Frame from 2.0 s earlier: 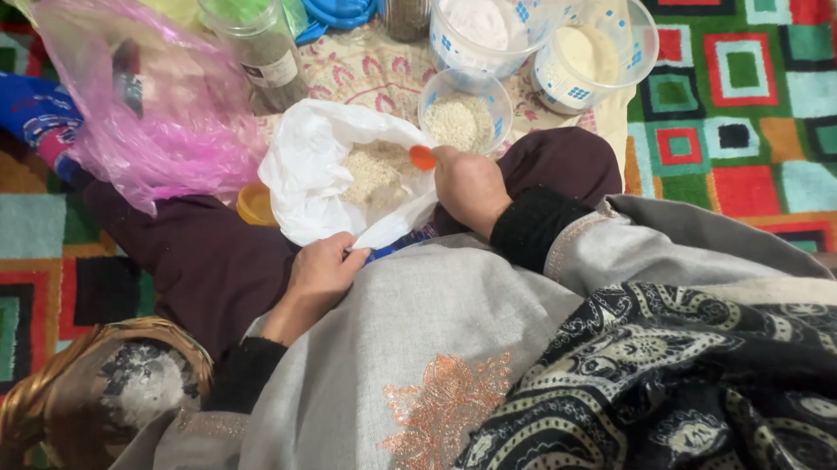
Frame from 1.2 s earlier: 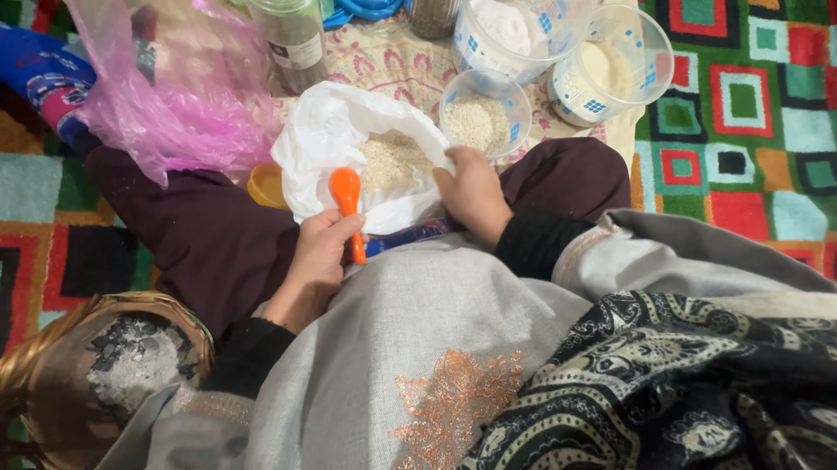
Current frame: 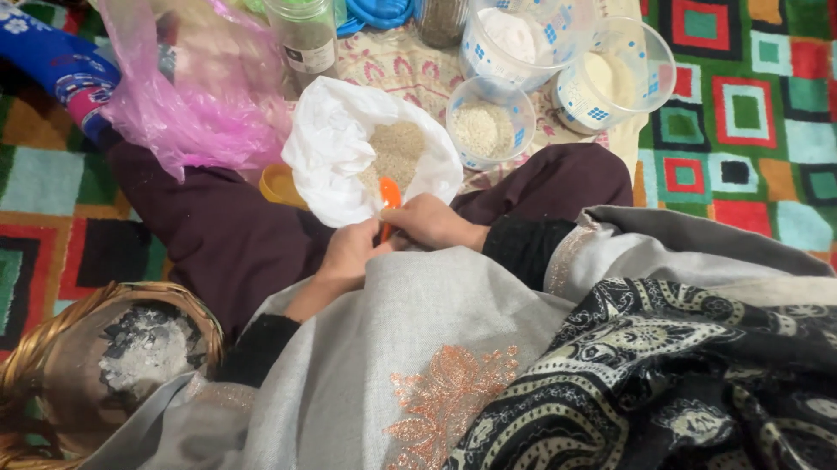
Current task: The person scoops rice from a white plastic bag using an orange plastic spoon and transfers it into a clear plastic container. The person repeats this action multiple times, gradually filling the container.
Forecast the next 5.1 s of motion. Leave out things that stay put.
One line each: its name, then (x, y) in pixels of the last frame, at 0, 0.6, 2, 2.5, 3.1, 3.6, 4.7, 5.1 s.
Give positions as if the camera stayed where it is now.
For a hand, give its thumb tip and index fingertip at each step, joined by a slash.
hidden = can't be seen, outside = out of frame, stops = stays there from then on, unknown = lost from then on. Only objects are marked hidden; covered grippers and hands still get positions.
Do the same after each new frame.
orange plastic spoon: (390, 204) (388, 177) (427, 160) (426, 149) (421, 153) (418, 155) (447, 142) (509, 113)
white plastic bag of rice: (369, 153) (369, 159) (372, 171) (372, 172) (375, 171) (375, 170) (385, 168) (385, 168)
left hand: (400, 243)/(391, 246) (405, 252)/(407, 237) (367, 248)/(356, 266) (366, 249)/(356, 267) (364, 249)/(354, 264) (364, 247)/(354, 263) (362, 244)/(351, 257) (340, 203)/(280, 191)
right hand: (376, 214)/(391, 234) (422, 158)/(421, 165) (429, 145)/(429, 154) (418, 155)/(423, 147) (431, 158)/(430, 153) (428, 160)/(424, 158) (481, 143)/(467, 145) (526, 118)/(521, 110)

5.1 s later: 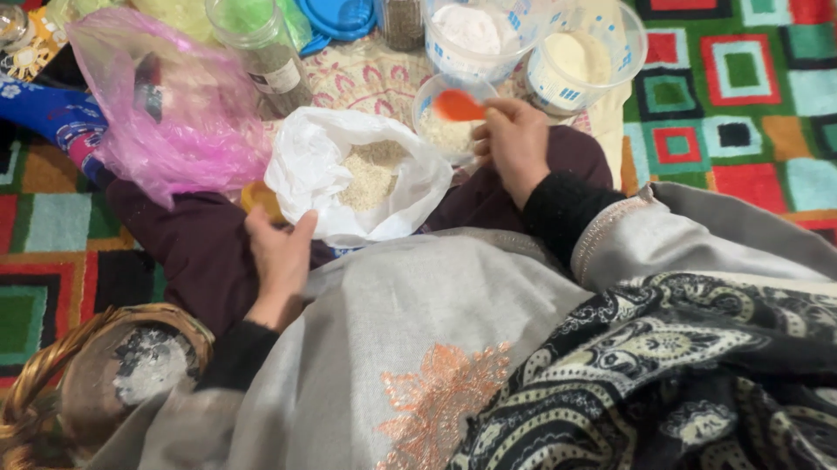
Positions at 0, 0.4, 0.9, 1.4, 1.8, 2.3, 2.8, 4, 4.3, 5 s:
orange plastic spoon: (468, 108) (398, 187) (396, 178) (399, 173) (444, 122) (388, 153) (394, 149) (491, 81) (389, 158) (399, 159)
white plastic bag of rice: (356, 176) (346, 184) (357, 153) (339, 171) (349, 172) (330, 175) (333, 175) (342, 177) (334, 177) (352, 184)
left hand: (312, 216)/(257, 211) (303, 220)/(296, 214) (330, 174)/(320, 161) (277, 198)/(272, 201) (279, 198)/(274, 202) (274, 204)/(272, 210) (278, 203)/(277, 210) (269, 201)/(270, 214) (294, 189)/(251, 187) (329, 186)/(301, 171)
right hand: (484, 111)/(482, 103) (411, 176)/(409, 178) (408, 169)/(406, 171) (423, 162)/(414, 165) (475, 120)/(460, 119) (404, 153)/(400, 144) (412, 154)/(407, 148) (507, 95)/(506, 78) (415, 167)/(400, 154) (392, 167)/(387, 156)

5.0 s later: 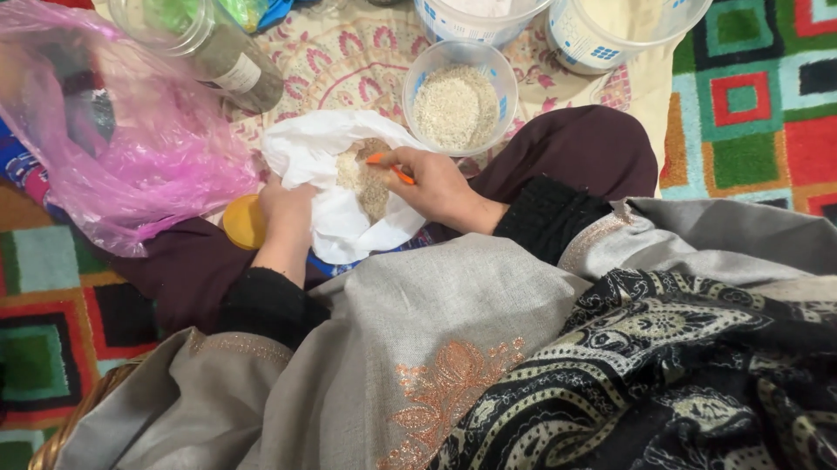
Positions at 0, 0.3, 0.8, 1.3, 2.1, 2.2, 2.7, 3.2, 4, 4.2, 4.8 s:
orange plastic spoon: (390, 166) (389, 158) (403, 154) (395, 140) (397, 159) (395, 160) (397, 162) (483, 82) (390, 184) (393, 179) (462, 105)
left hand: (316, 192)/(283, 175) (303, 164)/(288, 159) (283, 163)/(262, 153) (323, 282)/(323, 279) (312, 283)/(316, 281) (313, 281)/(317, 279) (312, 279)/(317, 277) (308, 281)/(313, 278) (309, 284)/(315, 282) stops
right hand: (382, 178)/(376, 162) (387, 162)/(384, 149) (394, 159)/(399, 150) (411, 156)/(409, 149) (399, 148)/(401, 146) (394, 151)/(400, 144) (422, 140)/(405, 149) (494, 80)/(490, 77) (398, 163)/(401, 170) (407, 150)/(404, 166) (484, 97)/(477, 102)

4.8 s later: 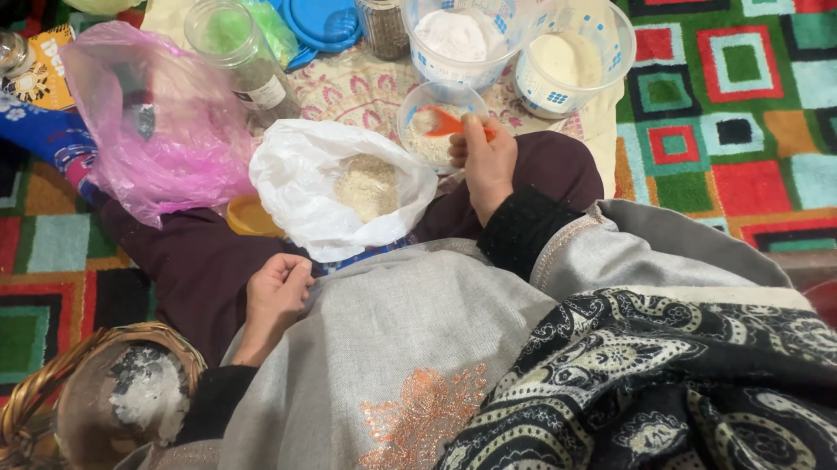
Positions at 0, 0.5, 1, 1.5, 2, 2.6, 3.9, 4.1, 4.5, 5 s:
orange plastic spoon: (450, 124) (387, 178) (386, 180) (390, 181) (391, 172) (448, 109) (376, 191) (397, 161) (460, 100) (398, 191)
white plastic bag of rice: (341, 187) (341, 187) (335, 171) (338, 165) (320, 186) (317, 190) (322, 190) (325, 188) (320, 188) (328, 163)
left hand: (306, 266)/(312, 270) (317, 224)/(290, 234) (318, 190)/(303, 175) (305, 189)/(294, 166) (271, 224)/(259, 210) (260, 225)/(249, 215) (269, 224)/(262, 209) (267, 220)/(261, 205) (264, 223)/(258, 206) (280, 190)/(275, 165)
right hand: (467, 117)/(462, 123) (395, 176)/(392, 170) (395, 176)/(391, 173) (402, 173)/(396, 176) (418, 162)/(405, 168) (469, 112)/(466, 102) (407, 180)/(399, 181) (431, 155)/(420, 156) (487, 113)/(479, 99) (406, 187)/(407, 180)

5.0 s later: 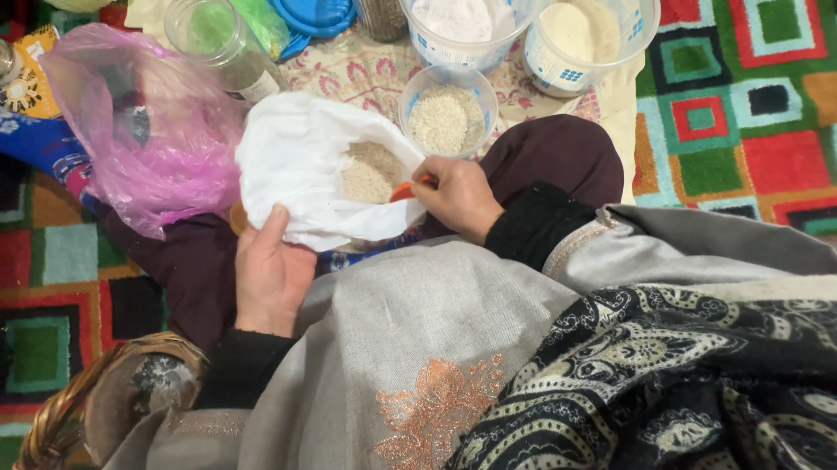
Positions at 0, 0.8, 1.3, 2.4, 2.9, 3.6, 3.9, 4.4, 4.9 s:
orange plastic spoon: (404, 191) (379, 175) (377, 193) (481, 89) (453, 110) (372, 214) (386, 210) (372, 184) (377, 192)
white plastic bag of rice: (330, 170) (298, 200) (295, 195) (293, 199) (283, 196) (298, 184) (295, 172) (294, 158) (297, 157)
left hand: (283, 202)/(276, 176) (237, 248)/(235, 222) (235, 242)/(244, 217) (225, 246)/(231, 217) (204, 241)/(222, 215) (331, 230)/(292, 231) (311, 212)/(291, 212) (296, 179)/(296, 183) (259, 197)/(277, 196)
right hand: (412, 186)/(413, 178) (402, 195)/(401, 190) (395, 190)/(390, 185) (505, 100)/(504, 97) (484, 124)/(473, 118) (364, 211)/(369, 209) (372, 195)/(385, 197) (382, 175)/(381, 173) (393, 188)/(391, 188)

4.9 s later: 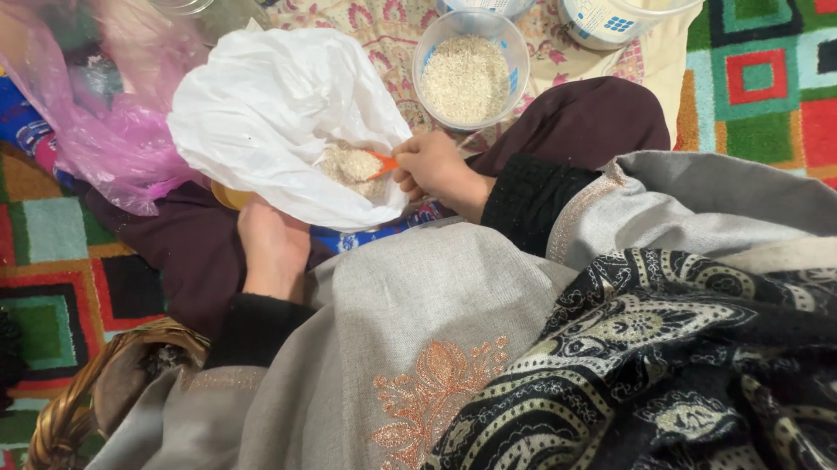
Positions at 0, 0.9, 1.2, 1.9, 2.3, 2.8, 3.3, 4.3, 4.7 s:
orange plastic spoon: (381, 164) (473, 74) (439, 103) (361, 149) (379, 176) (411, 119) (428, 104) (398, 183) (457, 161)
left hand: (251, 177)/(271, 173) (235, 198)/(263, 207) (213, 207)/(264, 193) (295, 204)/(290, 203) (291, 196)/(281, 205) (284, 195)/(276, 207) (290, 167)/(283, 171) (321, 164)/(290, 162) (310, 163)/(281, 166)
right hand: (399, 161)/(396, 159) (501, 64)/(495, 63) (464, 97)/(465, 84) (394, 152)/(375, 146) (399, 166)/(395, 161) (448, 111)/(438, 105) (455, 92)/(450, 77) (395, 161)/(393, 166) (385, 217)/(389, 205)

